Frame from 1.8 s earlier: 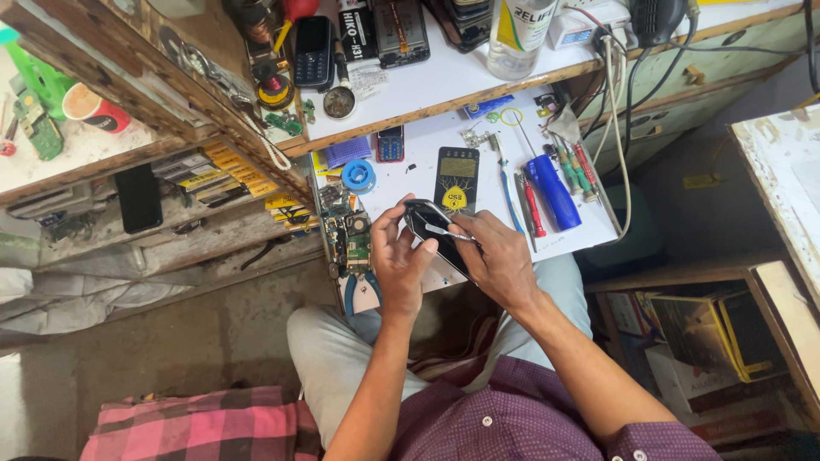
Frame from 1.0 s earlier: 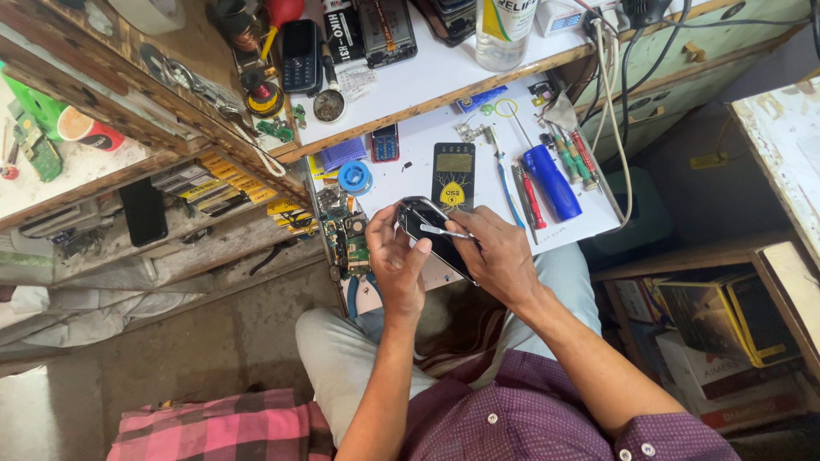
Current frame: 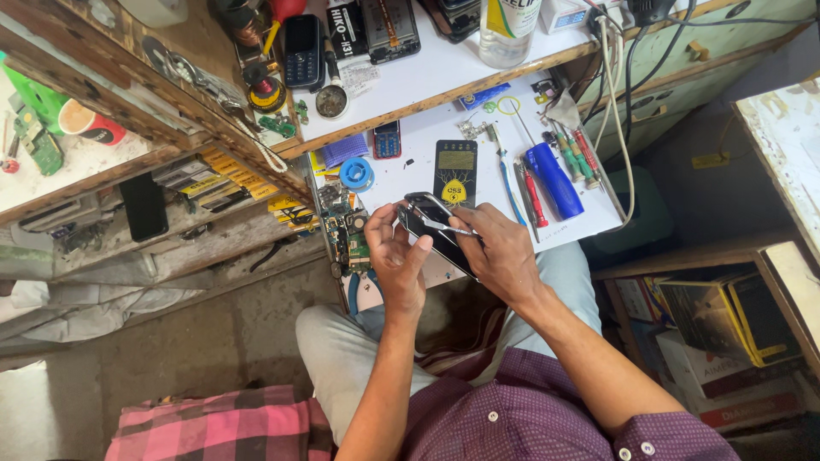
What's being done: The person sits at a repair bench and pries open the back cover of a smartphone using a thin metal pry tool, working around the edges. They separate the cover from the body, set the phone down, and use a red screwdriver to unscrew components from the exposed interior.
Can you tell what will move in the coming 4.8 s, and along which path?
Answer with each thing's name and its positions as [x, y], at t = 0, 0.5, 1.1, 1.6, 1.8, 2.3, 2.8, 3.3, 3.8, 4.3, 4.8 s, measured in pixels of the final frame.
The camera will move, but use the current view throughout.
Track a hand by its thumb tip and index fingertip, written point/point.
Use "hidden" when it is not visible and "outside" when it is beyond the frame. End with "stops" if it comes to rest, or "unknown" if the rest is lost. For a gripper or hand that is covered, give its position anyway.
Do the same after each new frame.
black smartphone: [434, 229] [434, 227] [434, 234] [441, 232] [445, 231] [445, 233] [450, 234] [468, 234] [474, 252] [470, 245] [429, 213]
thin metal pry tool: [452, 229] [452, 227] [453, 232] [467, 226] [471, 218] [471, 222] [474, 223] [508, 179] [463, 191] [448, 192] [478, 188]
left hand: [430, 242]/[390, 207] [429, 239]/[388, 204] [427, 245]/[387, 209] [433, 241]/[391, 206] [435, 239]/[393, 204] [434, 240]/[395, 203] [445, 226]/[405, 196] [434, 226]/[409, 192] [454, 284]/[462, 210] [455, 282]/[447, 213] [444, 237]/[439, 207]
right hand: [455, 224]/[455, 210] [456, 223]/[456, 208] [455, 230]/[453, 216] [461, 226]/[461, 216] [461, 221]/[462, 212] [459, 226]/[460, 215] [461, 225]/[464, 215] [488, 200]/[476, 207] [459, 214]/[456, 220] [443, 221]/[442, 220] [459, 203]/[453, 204]

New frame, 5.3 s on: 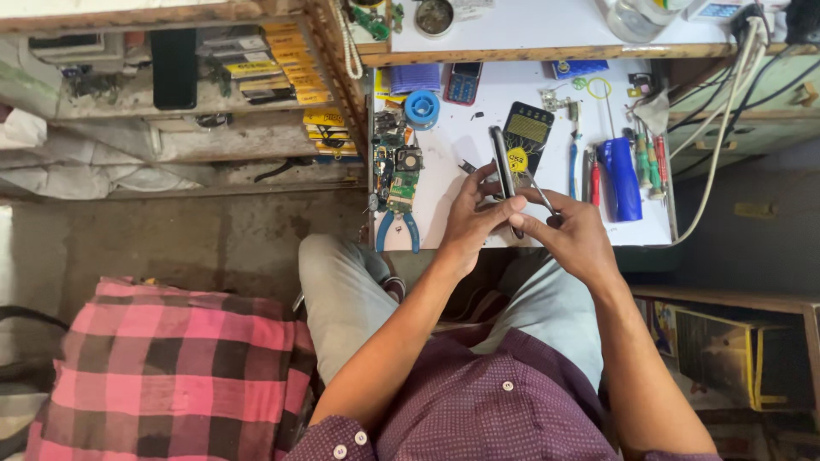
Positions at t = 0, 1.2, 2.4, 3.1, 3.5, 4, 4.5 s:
black smartphone: [506, 179] [513, 184] [506, 182] [500, 186] [494, 184] [499, 194] [475, 205]
thin metal pry tool: [545, 200] [551, 212] [555, 207] [552, 214] [551, 218] [568, 226] [542, 225]
left hand: [517, 202]/[497, 168] [525, 202]/[507, 172] [535, 207]/[471, 172] [529, 207]/[472, 174] [526, 203]/[473, 175] [464, 170]/[506, 173] [430, 175]/[484, 169]
right hand: [514, 219]/[521, 194] [533, 216]/[535, 198] [539, 212]/[527, 205] [532, 220]/[527, 206] [531, 232]/[533, 196] [545, 223]/[534, 197] [521, 229]/[510, 208]

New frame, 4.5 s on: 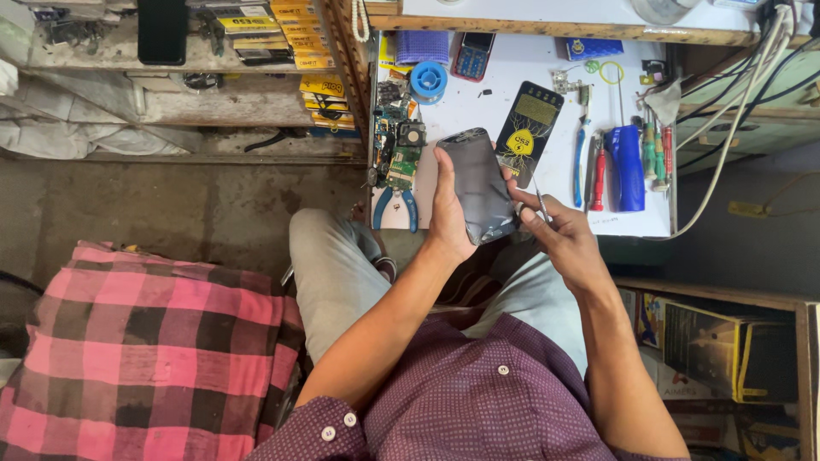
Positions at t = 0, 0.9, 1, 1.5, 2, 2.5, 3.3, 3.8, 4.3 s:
black smartphone: [478, 186] [472, 185] [472, 187] [481, 191] [483, 191] [483, 191] [508, 187] [515, 190] [500, 194]
thin metal pry tool: [543, 210] [517, 234] [516, 233] [514, 265] [517, 266] [522, 262] [550, 245] [557, 249] [554, 261]
left hand: [434, 152]/[489, 149] [446, 157]/[484, 164] [445, 153]/[486, 165] [447, 153]/[492, 160] [447, 156]/[495, 155] [467, 156]/[492, 150] [483, 165]/[503, 159] [505, 182]/[504, 161] [512, 188]/[490, 149]
right hand: [523, 213]/[512, 191] [496, 241]/[504, 210] [499, 242]/[502, 211] [516, 229]/[518, 215] [525, 230]/[525, 217] [515, 224]/[525, 210] [548, 212]/[556, 202] [553, 216]/[559, 205] [544, 227]/[547, 213]

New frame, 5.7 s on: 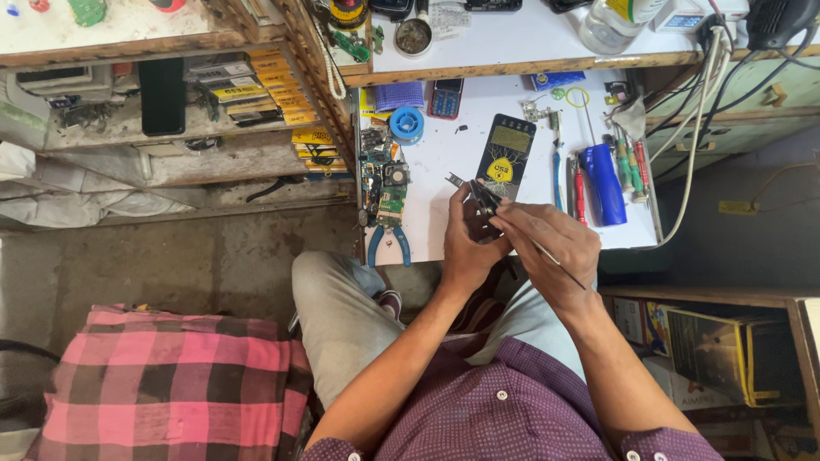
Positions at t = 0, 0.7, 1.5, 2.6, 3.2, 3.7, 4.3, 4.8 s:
black smartphone: [484, 207] [486, 215] [492, 225] [506, 231] [504, 235] [503, 227] [491, 221] [485, 220]
thin metal pry tool: [553, 260] [530, 241] [542, 242] [569, 262] [566, 267] [571, 249] [570, 237] [563, 234]
left hand: [516, 233]/[475, 183] [520, 243]/[479, 189] [509, 222]/[482, 191] [478, 210]/[505, 203] [474, 212]/[485, 218] [472, 209]/[482, 208] [454, 200]/[467, 195] [476, 214]/[464, 193]
right hand: [499, 221]/[504, 208] [503, 226]/[497, 212] [511, 247]/[518, 222] [542, 227]/[549, 225] [544, 231]/[547, 233] [546, 224]/[546, 225] [538, 213]/[533, 210] [532, 214]/[523, 211]

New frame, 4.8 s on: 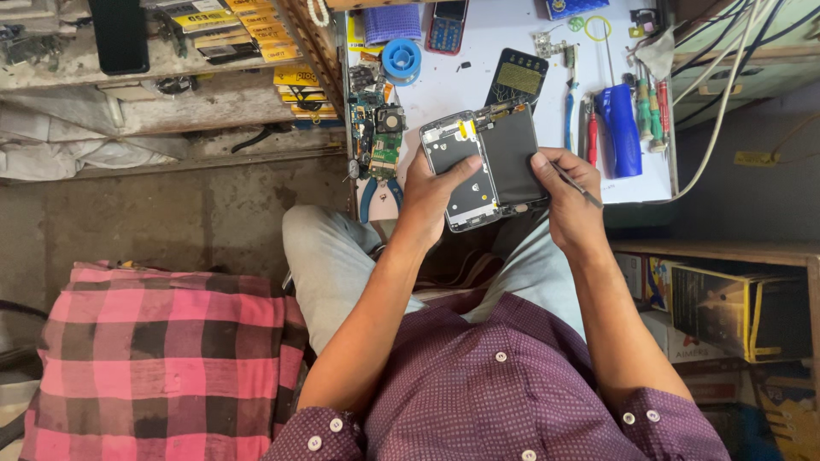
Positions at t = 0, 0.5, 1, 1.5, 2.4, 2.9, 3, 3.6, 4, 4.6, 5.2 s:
black smartphone: [487, 166] [427, 162] [348, 162] [336, 166] [397, 159] [457, 147] [459, 147] [459, 144] [457, 146] [475, 147] [483, 149]
thin metal pry tool: [571, 182] [568, 137] [494, 126] [472, 113] [508, 134] [554, 148] [558, 147] [541, 105] [555, 79] stops
black and yellow screen protector pack: [516, 83] [516, 83] [521, 93] [554, 96] [552, 87] [562, 90] [563, 88] [562, 80] [570, 80] stops
left hand: [477, 160]/[464, 136] [423, 162]/[404, 136] [342, 163]/[318, 143] [329, 168]/[304, 150] [394, 160]/[373, 133] [456, 141]/[440, 116] [457, 139]/[441, 115] [454, 134]/[435, 114] [450, 137]/[431, 116] [450, 140]/[435, 114] [448, 150]/[430, 123]
right hand: [538, 160]/[528, 156] [547, 153]/[542, 140] [487, 166]/[485, 148] [473, 144]/[461, 131] [509, 156]/[499, 142] [549, 164]/[531, 150] [550, 158]/[532, 139] [554, 126]/[531, 101] [533, 157]/[515, 137] [594, 147]/[601, 137] [596, 130]/[613, 131]

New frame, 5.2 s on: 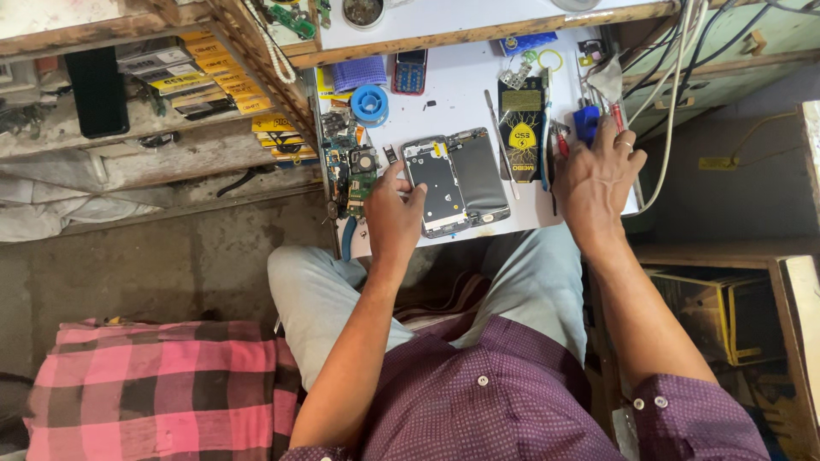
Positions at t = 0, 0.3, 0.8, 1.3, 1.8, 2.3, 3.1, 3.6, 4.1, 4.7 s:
red screwdriver: [562, 147] [562, 147] [562, 147] [596, 144] [614, 150] [605, 152] [574, 195] [511, 217] [497, 195] [494, 194]
small silver metal part: hidden hidden hidden hidden [556, 133] [579, 111] stops
left hand: [423, 186]/[403, 162] [424, 190]/[403, 163] [533, 148]/[532, 122] [563, 163]/[549, 174] [582, 134]/[564, 133] [563, 112]/[559, 110] [519, 185]/[523, 178] [469, 231]/[478, 224] [455, 224]/[446, 203] [449, 235]/[435, 225]
right hand: [561, 155]/[577, 156] [567, 162]/[576, 156] [571, 161]/[580, 153] [575, 157]/[583, 153] [592, 148]/[597, 148] [578, 153]/[588, 148] [553, 211]/[555, 197] [522, 227]/[533, 205] [530, 204]/[561, 167] [521, 205]/[514, 196]

